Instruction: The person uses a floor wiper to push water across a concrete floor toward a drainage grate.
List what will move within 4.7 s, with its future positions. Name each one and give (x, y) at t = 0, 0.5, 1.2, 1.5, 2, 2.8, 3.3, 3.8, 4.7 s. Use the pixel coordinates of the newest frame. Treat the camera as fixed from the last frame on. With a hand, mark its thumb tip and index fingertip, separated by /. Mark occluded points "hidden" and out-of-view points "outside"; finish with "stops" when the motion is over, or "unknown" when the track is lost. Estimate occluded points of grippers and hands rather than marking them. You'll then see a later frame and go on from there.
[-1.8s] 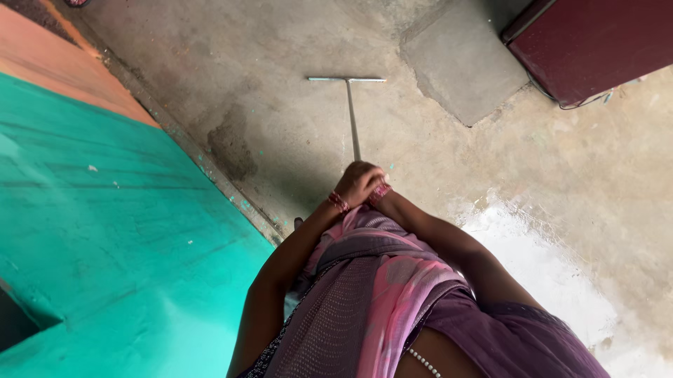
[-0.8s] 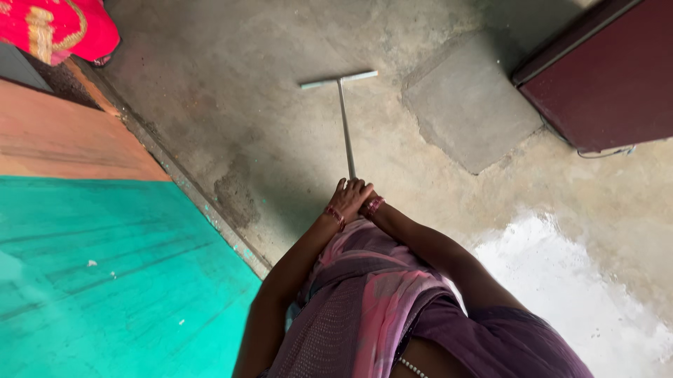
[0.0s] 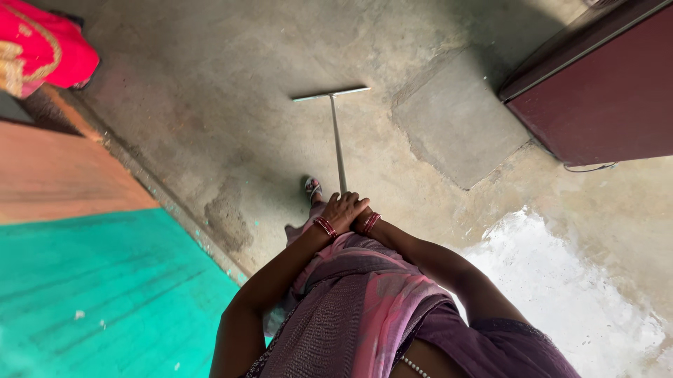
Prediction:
long-handled floor wiper: (336, 134) (321, 103) (314, 65) (319, 25) outside outside outside outside outside
left hand: (353, 215)/(367, 197) (332, 175)/(349, 160) (330, 138)/(341, 125) (321, 107)/(335, 81) (327, 68)/(342, 42) (348, 34)/(363, 13) outside outside outside
right hand: (343, 219)/(340, 216) (326, 184)/(325, 181) (319, 150)/(318, 146) (320, 118)/(319, 116) (320, 75)/(318, 75) (344, 50)/(341, 44) (327, 5)/outside outside outside

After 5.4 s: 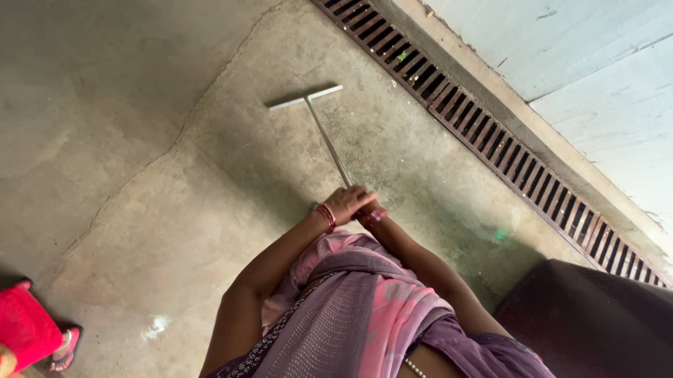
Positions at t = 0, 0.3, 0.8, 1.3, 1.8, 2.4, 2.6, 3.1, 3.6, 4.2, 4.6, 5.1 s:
long-handled floor wiper: (323, 133) (324, 118) (343, 72) (340, 41) outside outside outside outside outside outside outside outside
left hand: (355, 212)/(376, 195) (363, 197)/(382, 182) (385, 145)/(403, 124) (387, 115)/(398, 85) (381, 69)/(386, 42) (375, 4)/outside outside outside outside outside outside outside
right hand: (344, 204)/(348, 194) (348, 181)/(353, 176) (365, 133)/(366, 128) (370, 123)/(361, 118) (367, 86)/(359, 81) (357, 55)/(350, 53) (355, 48)/(350, 47) (359, 35)/(351, 30) (361, 28)/(352, 22) (359, 10)/(347, 7) outside/(331, 2) outside

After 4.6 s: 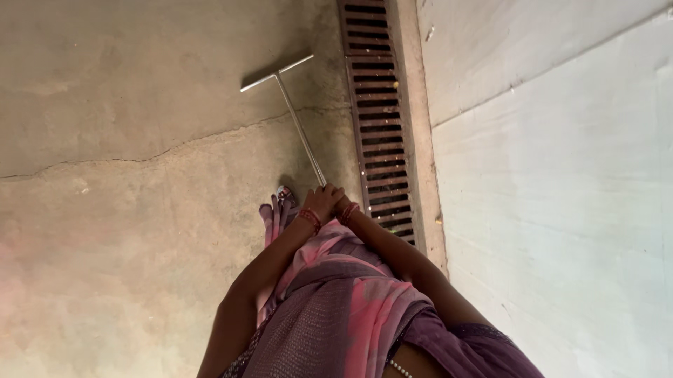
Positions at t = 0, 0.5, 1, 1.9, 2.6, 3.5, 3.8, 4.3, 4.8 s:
long-handled floor wiper: (294, 119) (268, 98) (250, 89) (242, 6) outside outside outside outside outside
left hand: (337, 210)/(343, 189) (306, 187)/(312, 163) (288, 174)/(287, 155) (271, 89)/(275, 70) (273, 57)/(280, 33) outside outside outside outside
right hand: (330, 210)/(323, 200) (304, 183)/(304, 178) (276, 165)/(274, 153) (273, 106)/(264, 99) (273, 70)/(262, 61) outside outside outside outside

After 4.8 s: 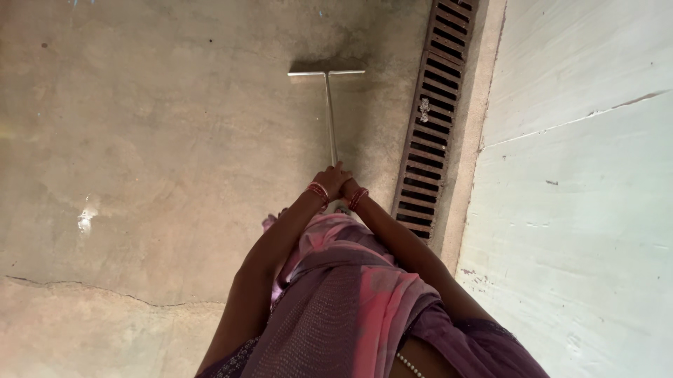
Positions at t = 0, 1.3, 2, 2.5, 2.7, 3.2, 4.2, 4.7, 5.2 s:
long-handled floor wiper: (330, 111) (312, 23) outside outside outside outside outside outside outside
left hand: (342, 194)/(350, 179) (340, 111)/(343, 89) (361, 63)/(359, 45) (373, 36)/(366, 21) (385, 40)/(380, 25) outside outside outside outside
right hand: (328, 195)/(321, 187) (330, 115)/(324, 109) (350, 69)/(344, 66) (362, 39)/(356, 38) (375, 43)/(368, 43) (369, 5)/(363, 7) outside outside outside

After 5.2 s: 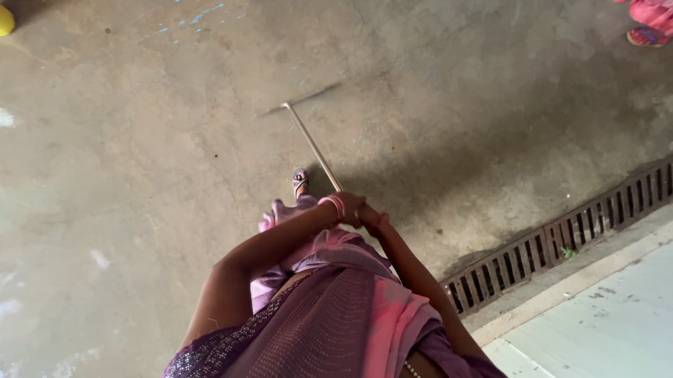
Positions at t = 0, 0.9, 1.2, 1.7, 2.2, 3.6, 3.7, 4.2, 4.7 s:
long-handled floor wiper: (308, 139) (282, 78) (275, 46) (274, 9) outside outside outside outside outside
left hand: (358, 228)/(361, 205) (337, 147)/(334, 133) (327, 121)/(324, 104) (328, 78)/(324, 63) (323, 64)/(317, 50) outside outside outside outside
right hand: (354, 217)/(349, 213) (329, 155)/(322, 145) (322, 132)/(315, 121) (310, 75)/(301, 73) (303, 66)/(297, 61) outside outside outside outside

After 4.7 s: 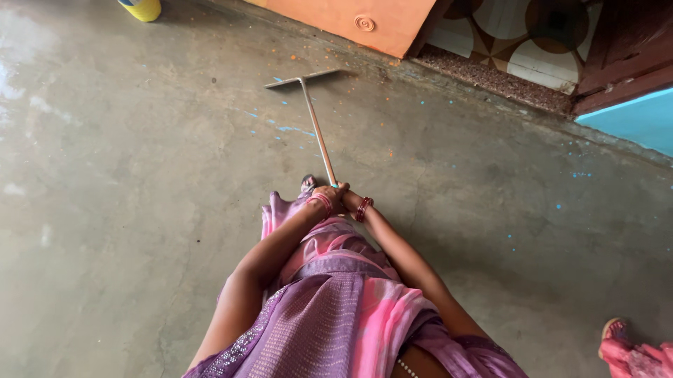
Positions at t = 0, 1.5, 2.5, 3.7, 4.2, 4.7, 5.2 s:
long-handled floor wiper: (314, 122) (274, 110) (239, 182) (167, 239) (132, 242) (89, 244) (62, 249)
left hand: (348, 214)/(346, 190) (369, 150)/(353, 137) (336, 175)/(312, 167) (264, 229)/(238, 221) (228, 229)/(199, 225) (181, 233)/(156, 223) (147, 236)/(120, 232)
right hand: (335, 186)/(324, 191) (340, 145)/(331, 148) (310, 188)/(307, 192) (242, 241)/(244, 244) (213, 247)/(217, 246) (166, 247)/(162, 238) (146, 253)/(145, 253)

